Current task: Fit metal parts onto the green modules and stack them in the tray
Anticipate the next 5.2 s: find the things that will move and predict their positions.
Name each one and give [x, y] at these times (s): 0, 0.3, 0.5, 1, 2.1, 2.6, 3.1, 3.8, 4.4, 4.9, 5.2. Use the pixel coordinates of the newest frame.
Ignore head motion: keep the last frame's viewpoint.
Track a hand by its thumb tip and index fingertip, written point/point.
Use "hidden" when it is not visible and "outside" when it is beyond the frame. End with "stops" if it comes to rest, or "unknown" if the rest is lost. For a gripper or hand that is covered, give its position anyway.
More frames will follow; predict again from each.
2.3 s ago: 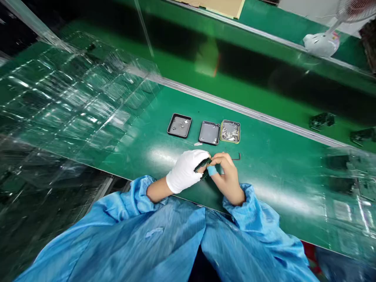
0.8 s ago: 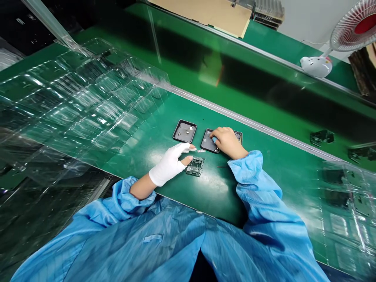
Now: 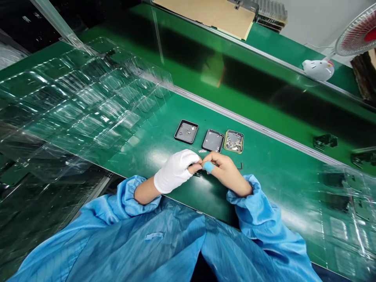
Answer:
green module: [198, 172] [198, 172] [199, 172] [202, 170] [204, 176] [212, 174] [207, 166] [208, 164] [220, 164] [215, 177] [215, 177]
thin L-shaped hex key: [239, 168] [239, 168] [239, 168] [239, 168] [239, 168] [224, 170] [217, 166] [215, 168] [241, 164] stops
small metal clip: [201, 164] [204, 175] [205, 178] [207, 168] hidden hidden hidden hidden hidden hidden hidden
left hand: [202, 164]/[200, 164] [207, 169]/[202, 175] [204, 175]/[202, 168] [202, 174]/[206, 161] [201, 166]/[201, 167] [206, 187]/[207, 169] [199, 177]/[203, 160] [199, 177]/[203, 159] [207, 185]/[208, 154] [208, 185]/[212, 163] [203, 162]/[206, 154]
right hand: [202, 164]/[203, 169] [205, 174]/[205, 173] [208, 178]/[208, 179] [210, 167]/[209, 170] [212, 173]/[204, 169] [230, 170]/[226, 170] [219, 167]/[215, 168] [218, 173]/[213, 173] [214, 178]/[213, 177] [242, 144]/[238, 145] [243, 145]/[238, 143]

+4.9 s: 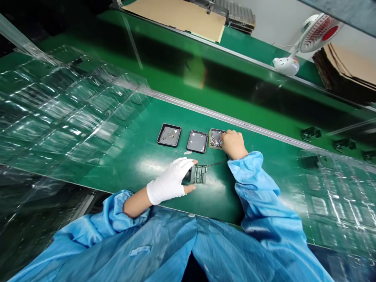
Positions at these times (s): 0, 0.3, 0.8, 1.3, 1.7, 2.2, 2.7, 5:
small flat metal strip: hidden [221, 139] [200, 166] [197, 167] [201, 166] [197, 166] [196, 165] hidden
left hand: [196, 186]/[198, 163] [187, 164]/[190, 155] [198, 166]/[197, 170] [192, 167]/[190, 172] [197, 170]/[197, 166] [195, 170]/[200, 166] [197, 165]/[198, 164] unknown
right hand: [226, 140]/[223, 142] [226, 141]/[222, 140] [205, 168]/[199, 168] [200, 169]/[198, 174] [205, 168]/[201, 169] [201, 170]/[199, 170] [201, 168]/[200, 165] unknown

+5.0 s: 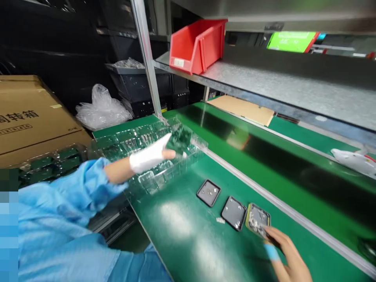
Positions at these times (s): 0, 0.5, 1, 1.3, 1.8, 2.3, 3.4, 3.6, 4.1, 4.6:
green module: hidden [226, 262] [225, 257] [225, 257] [225, 257] [225, 257] [220, 261] [222, 257] [224, 259] [220, 255]
small metal bracket: hidden hidden [217, 201] [226, 280] outside outside [229, 264] [231, 254] [230, 254] [228, 249]

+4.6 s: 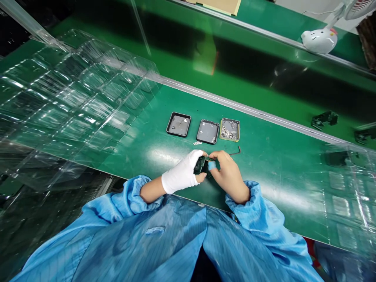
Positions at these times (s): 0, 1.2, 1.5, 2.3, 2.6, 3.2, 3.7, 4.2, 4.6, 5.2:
small metal clip: hidden hidden hidden hidden hidden hidden hidden hidden [205, 135] [202, 177]
left hand: [204, 174]/[207, 156] [205, 178]/[204, 161] [206, 178]/[204, 160] [204, 171]/[206, 159] [204, 176]/[205, 161] [204, 178]/[204, 161] [195, 164]/[194, 145] [190, 154]/[192, 147] [186, 151]/[189, 150] [204, 178]/[197, 180]
right hand: [215, 165]/[208, 160] [214, 171]/[203, 165] [212, 166]/[205, 163] [212, 167]/[206, 163] [215, 170]/[205, 164] [212, 169]/[206, 161] [210, 129]/[205, 129] [205, 133]/[201, 133] [206, 137]/[206, 138] [206, 181]/[199, 178]

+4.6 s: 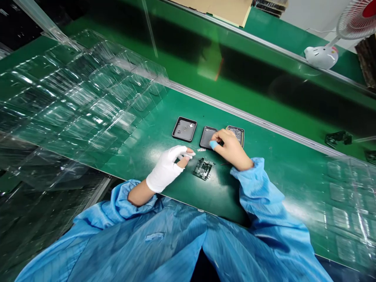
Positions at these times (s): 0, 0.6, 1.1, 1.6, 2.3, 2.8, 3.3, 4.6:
green module: [203, 168] [203, 168] [203, 168] [205, 172] [202, 176] [209, 170] [205, 173] [208, 177]
thin L-shaped hex key: [221, 163] [221, 163] [221, 163] [221, 163] [221, 163] [234, 161] [224, 169] [219, 170]
small metal clip: [211, 141] [207, 185] [218, 172] [210, 168] hidden hidden hidden hidden
left hand: [192, 157]/[195, 155] [210, 186]/[201, 187] [207, 183]/[207, 162] [204, 176]/[211, 164] [202, 169]/[201, 169] [209, 167]/[207, 148] [202, 182]/[204, 164] [202, 186]/[204, 167]
right hand: [212, 143]/[211, 144] [212, 189]/[205, 186] [218, 173]/[217, 177] [216, 171]/[210, 170] [214, 175]/[204, 172] [222, 164]/[218, 165] [230, 173]/[223, 171] [227, 180]/[219, 179]

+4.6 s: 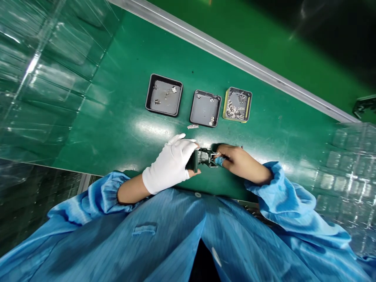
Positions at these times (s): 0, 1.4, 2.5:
thin L-shaped hex key: [217, 154] [264, 183] [264, 183]
small flat metal strip: hidden [239, 104] [208, 149]
left hand: [197, 169]/[199, 148] [202, 165]/[207, 141] [204, 152]/[209, 147]
right hand: [226, 161]/[217, 160] [249, 106]/[240, 106] [213, 152]/[212, 155]

